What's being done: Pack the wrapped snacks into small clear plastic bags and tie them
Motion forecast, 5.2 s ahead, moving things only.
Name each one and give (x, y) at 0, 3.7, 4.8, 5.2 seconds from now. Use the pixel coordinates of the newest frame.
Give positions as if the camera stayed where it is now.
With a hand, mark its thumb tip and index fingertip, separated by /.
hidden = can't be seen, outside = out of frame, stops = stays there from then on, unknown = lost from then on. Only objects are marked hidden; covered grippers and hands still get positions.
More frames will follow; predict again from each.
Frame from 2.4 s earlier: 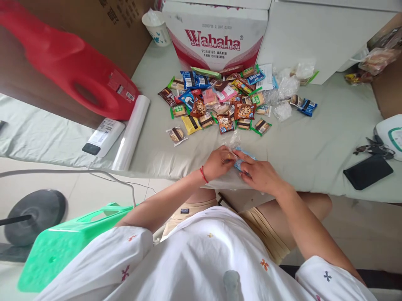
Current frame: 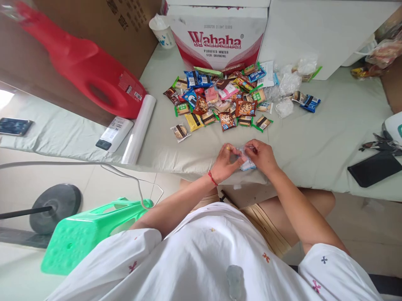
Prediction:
clear plastic bag: hidden (291, 98) (241, 164) (232, 164)
right hand: (246, 149)/(244, 148) (300, 93)/(301, 97) (259, 160)/(261, 159) (239, 164)/(240, 163)

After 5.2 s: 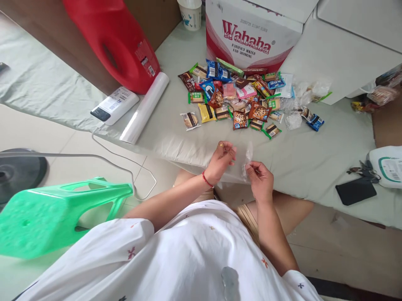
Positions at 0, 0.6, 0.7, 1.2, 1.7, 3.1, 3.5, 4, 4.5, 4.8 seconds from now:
clear plastic bag: (240, 164) (243, 170) (243, 170) (247, 172) (251, 168) (270, 184) (276, 170) (277, 166) (279, 170) (273, 170)
left hand: (241, 149)/(234, 150) (251, 166)/(245, 168) (251, 165)/(243, 168) (250, 166)/(243, 173) (248, 168)/(242, 175) (253, 167)/(245, 177) (240, 157)/(235, 161) (258, 159)/(252, 164) (265, 164)/(253, 172) (257, 163)/(256, 168)
right hand: (246, 165)/(245, 165) (246, 168)/(247, 170) (247, 169)/(248, 170) (250, 163)/(249, 167) (264, 164)/(263, 168) (300, 167)/(296, 173) (298, 153)/(296, 159) (298, 151)/(297, 157) (301, 156)/(299, 162) (296, 157)/(294, 163)

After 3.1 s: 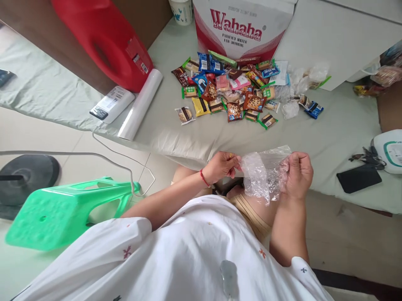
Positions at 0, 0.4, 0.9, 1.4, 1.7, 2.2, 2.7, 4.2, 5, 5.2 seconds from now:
clear plastic bag: (265, 173) (272, 162) (272, 159) (275, 162) (270, 163) (270, 164) (255, 160) (259, 162) (247, 175) (245, 159)
left hand: (247, 157)/(240, 168) (235, 148)/(231, 153) (255, 150)/(248, 155) (262, 155)/(249, 163) (254, 155)/(253, 159) (261, 149)/(261, 151) (231, 140)/(228, 140) (242, 169)/(243, 171) (224, 141)/(222, 141) (218, 127)/(217, 124)
right hand: (294, 154)/(292, 161) (294, 141)/(293, 148) (294, 140)/(294, 147) (298, 144)/(297, 151) (292, 146)/(292, 153) (298, 149)/(296, 156) (303, 153)/(302, 160) (240, 167)/(241, 162) (278, 152)/(279, 157) (282, 141)/(285, 145)

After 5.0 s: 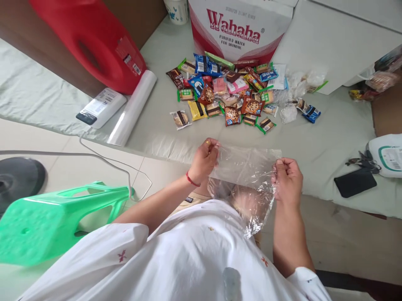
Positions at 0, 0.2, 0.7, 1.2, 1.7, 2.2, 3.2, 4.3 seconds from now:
clear plastic bag: (246, 180) (244, 164) (252, 160) (248, 159) stops
pink snack packet: (219, 85) (219, 85) (219, 85) (219, 85) (219, 85) (219, 85) (219, 85) (265, 115)
left hand: (222, 146)/(220, 146) (216, 131)/(215, 127) (235, 156)/(237, 142) (227, 157)/(231, 140) (228, 156)/(230, 140) (227, 156)/(230, 140) (229, 160)/(228, 138) (230, 168)/(228, 138)
right hand: (277, 158)/(279, 163) (282, 145)/(284, 149) (288, 140)/(290, 138) (280, 165)/(275, 160) (227, 100)/(231, 93) (224, 95)/(229, 94) (264, 127)/(264, 130) (266, 120)/(265, 109)

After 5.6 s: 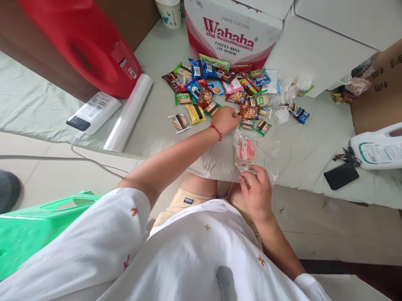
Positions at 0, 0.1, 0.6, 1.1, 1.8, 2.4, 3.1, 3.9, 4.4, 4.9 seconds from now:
clear plastic bag: (252, 155) (254, 155) (259, 156) (253, 158) (252, 158) (253, 159) (252, 160) (241, 150) (242, 149) (234, 147)
pink snack packet: (247, 150) (247, 150) (247, 150) (248, 153) (249, 151) (241, 159) (242, 161) (239, 153) stops
left hand: (238, 118)/(235, 123) (244, 118)/(241, 122) (256, 118)/(258, 118) (242, 145)/(258, 147) (240, 141)/(241, 148) (242, 151)/(244, 159) (246, 153)/(244, 157) (237, 140)/(238, 137) (243, 137)/(250, 133) (212, 129)/(217, 117)
right hand: (244, 176)/(240, 176) (250, 177)/(249, 172) (259, 178)/(258, 183) (256, 156)/(259, 151) (257, 150)/(255, 156) (244, 173)/(245, 172) (258, 146)/(264, 148) (241, 177)/(237, 181) (243, 178)/(243, 182) (249, 174)/(255, 176)

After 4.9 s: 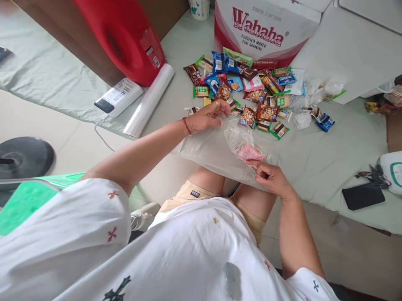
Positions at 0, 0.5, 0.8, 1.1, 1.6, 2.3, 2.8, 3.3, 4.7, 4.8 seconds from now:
clear plastic bag: (246, 147) (247, 148) (245, 147) (248, 150) (242, 149) (255, 157) (255, 158) (255, 150) (249, 152) (250, 151)
left hand: (227, 125)/(233, 113) (239, 137)/(251, 132) (243, 129)/(248, 130) (246, 128)/(242, 128) (226, 137)/(230, 137) (253, 160)/(258, 159) (253, 159)/(255, 161) (257, 167)/(249, 163) (245, 157)/(240, 140) (245, 156)/(241, 143)
right hand: (257, 178)/(264, 180) (258, 177)/(266, 179) (258, 176)/(266, 178) (257, 176)/(265, 178) (256, 174)/(265, 176) (287, 189)/(291, 181) (276, 181)/(268, 178) (251, 144)/(252, 145) (246, 130)/(248, 129) (252, 137)/(251, 135)

